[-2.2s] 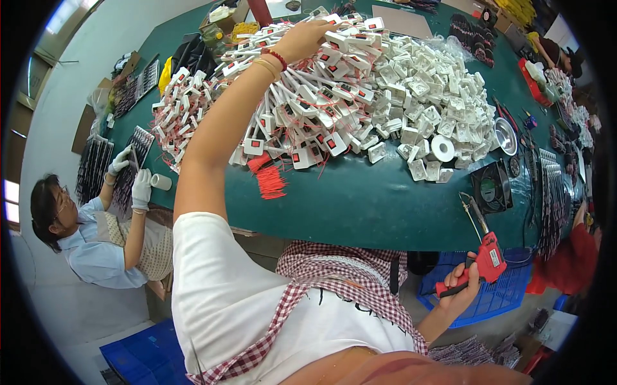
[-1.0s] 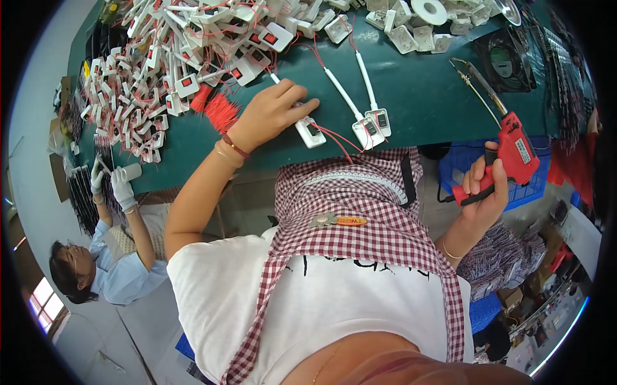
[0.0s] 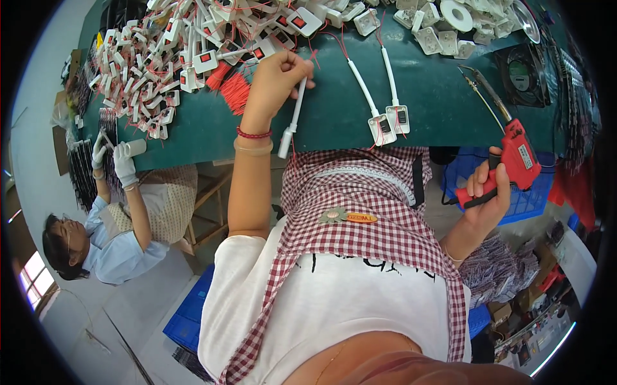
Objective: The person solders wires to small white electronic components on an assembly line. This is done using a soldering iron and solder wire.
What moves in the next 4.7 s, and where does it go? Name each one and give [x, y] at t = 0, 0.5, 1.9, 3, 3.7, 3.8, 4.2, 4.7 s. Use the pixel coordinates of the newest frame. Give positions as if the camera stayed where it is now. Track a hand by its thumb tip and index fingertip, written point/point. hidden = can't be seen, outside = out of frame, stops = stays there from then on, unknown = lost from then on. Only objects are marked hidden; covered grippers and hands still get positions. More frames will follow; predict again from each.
red soldering gun: [519, 156] [516, 157] [512, 153] [480, 114] [488, 161] [485, 168] [460, 171] [457, 168]
white switch housing with stem: [286, 142] [346, 122] [353, 129] [341, 129] [347, 131] stops
left hand: [308, 63]/[306, 73] [314, 34]/[321, 39] [349, 140]/[357, 116] [339, 152]/[345, 114] [344, 138]/[342, 129] [340, 133]/[339, 128] [335, 128]/[333, 125] [341, 132]/[336, 130]
right hand: [504, 165]/[494, 147] [501, 167]/[493, 149] [498, 161]/[489, 145] [466, 128]/[452, 109] [471, 175]/[460, 152] [468, 187]/[457, 164] [444, 192]/[439, 176] [439, 191]/[435, 183]

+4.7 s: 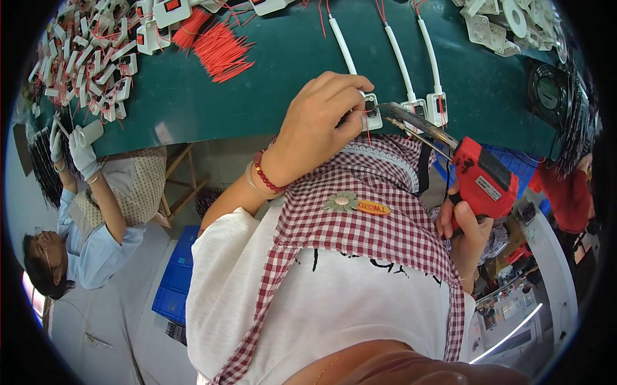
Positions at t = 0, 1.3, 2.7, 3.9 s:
red soldering gun: [482, 179] [487, 178] [513, 191] [496, 185]
white switch housing with stem: [370, 112] hidden [335, 96] [335, 96]
right hand: [462, 201]/[455, 185] [469, 201]/[458, 181] [498, 207]/[488, 183] [482, 206]/[471, 196]

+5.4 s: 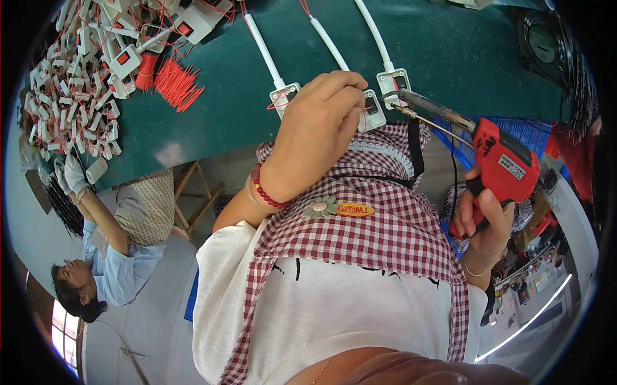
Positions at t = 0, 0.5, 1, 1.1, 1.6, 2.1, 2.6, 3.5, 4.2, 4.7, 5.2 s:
red soldering gun: [502, 162] [507, 163] [489, 161] [488, 161] [490, 162] [496, 162] [523, 161] [516, 163] [509, 163] [499, 161] [497, 162]
white switch housing with stem: hidden [375, 111] [378, 111] [378, 112] [377, 111] [376, 112] [354, 105] hidden hidden hidden hidden
right hand: [489, 190]/[473, 170] [495, 189]/[477, 169] [478, 186]/[460, 170] [476, 187]/[459, 171] [475, 190]/[461, 173] [481, 189]/[466, 169] [511, 182]/[493, 161] [506, 184]/[488, 164] [496, 188]/[481, 167] [487, 185]/[470, 170] [481, 187]/[470, 177]

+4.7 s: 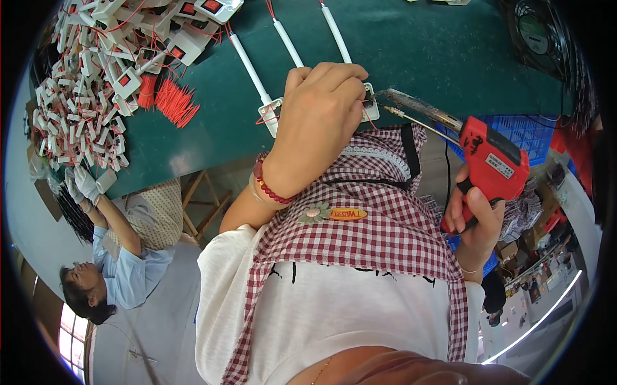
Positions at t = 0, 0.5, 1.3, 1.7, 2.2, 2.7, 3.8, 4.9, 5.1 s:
red soldering gun: [492, 160] [489, 161] [490, 159] [500, 157] [502, 158] [507, 146] [503, 140] [458, 147] [458, 146]
white switch housing with stem: [271, 116] [271, 116] [271, 116] [271, 116] [271, 116] [271, 116] [271, 116] [293, 111] [295, 112]
white switch housing with stem: [369, 102] [368, 102] [367, 102] [366, 102] [365, 103] [355, 106] stops
short red wire: hidden hidden hidden hidden hidden hidden [238, 90] [301, 110] [303, 111]
left hand: [355, 99]/[356, 97] [355, 99]/[356, 96] [353, 97]/[354, 97] [355, 98]/[356, 96] [355, 96]/[355, 93] [173, 113]/[167, 106] [221, 102]/[214, 101] [278, 115]/[273, 116] [280, 116]/[275, 119]
right hand: [478, 185]/[462, 170] [473, 187]/[462, 178] [476, 182]/[460, 166] [486, 183]/[468, 164] [489, 182]/[471, 162] [497, 169]/[476, 147] [490, 166]/[470, 142] [442, 181]/[429, 160] [441, 183]/[428, 163]

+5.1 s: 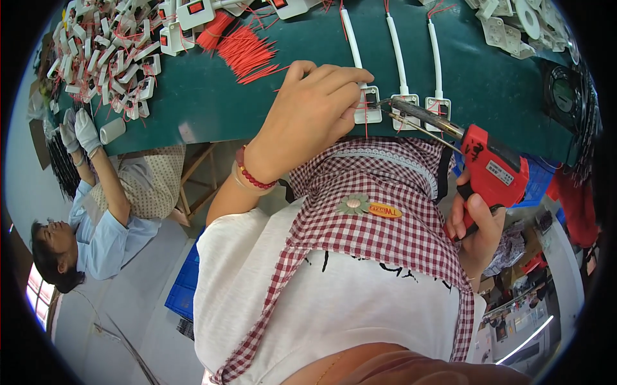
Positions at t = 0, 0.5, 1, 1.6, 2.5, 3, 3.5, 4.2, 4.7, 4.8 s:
red soldering gun: [493, 167] [491, 169] [492, 169] [497, 171] [514, 182] [515, 174] [515, 175] [505, 183] stops
short red wire: [362, 107] [365, 109] [365, 110] [365, 110] [336, 106] stops
short red wire: hidden hidden hidden hidden hidden [288, 84] [308, 100] [359, 105] [398, 111] [398, 112]
left hand: [346, 105]/[343, 105] [349, 106]/[347, 105] [348, 108]/[347, 108] [349, 109]/[349, 107] [340, 96]/[339, 93] [316, 118]/[304, 112] [302, 102]/[294, 97] [381, 108]/[384, 107] [385, 112]/[389, 109] [385, 111]/[389, 109]
right hand: [477, 193]/[465, 177] [476, 196]/[465, 185] [476, 195]/[466, 184] [482, 196]/[467, 179] [502, 203]/[485, 184] [503, 195]/[486, 177] [505, 193]/[488, 176] [491, 206]/[478, 187] [488, 203]/[474, 190] [486, 204]/[475, 192]

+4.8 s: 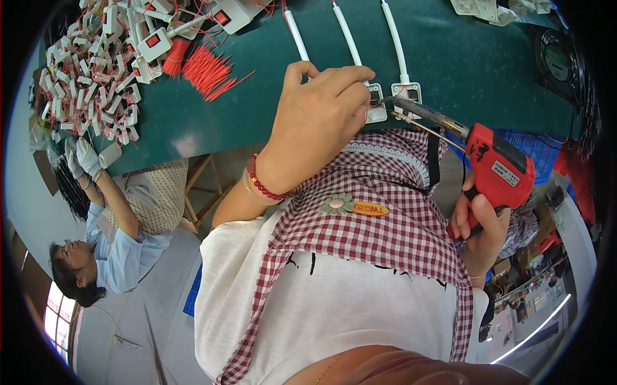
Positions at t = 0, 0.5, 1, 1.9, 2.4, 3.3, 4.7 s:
red soldering gun: [497, 167] [504, 167] [508, 168] [509, 177] [506, 178] [515, 177] [524, 168]
white switch housing with stem: [375, 103] [374, 103] [375, 103] hidden hidden hidden [343, 104]
white switch housing with stem: [407, 100] [407, 100] [407, 100] [414, 100] [414, 101] [411, 102] [377, 112]
left hand: [358, 104]/[362, 101] [361, 106]/[360, 102] [356, 103]/[358, 104] [394, 98]/[396, 99] [395, 99]/[397, 99] [395, 117]/[403, 94] [320, 52]/[324, 44]
right hand: [481, 194]/[470, 180] [489, 196]/[474, 177] [494, 195]/[477, 174] [495, 199]/[482, 185] [492, 200]/[479, 188] [501, 199]/[487, 177] [514, 176]/[505, 160]

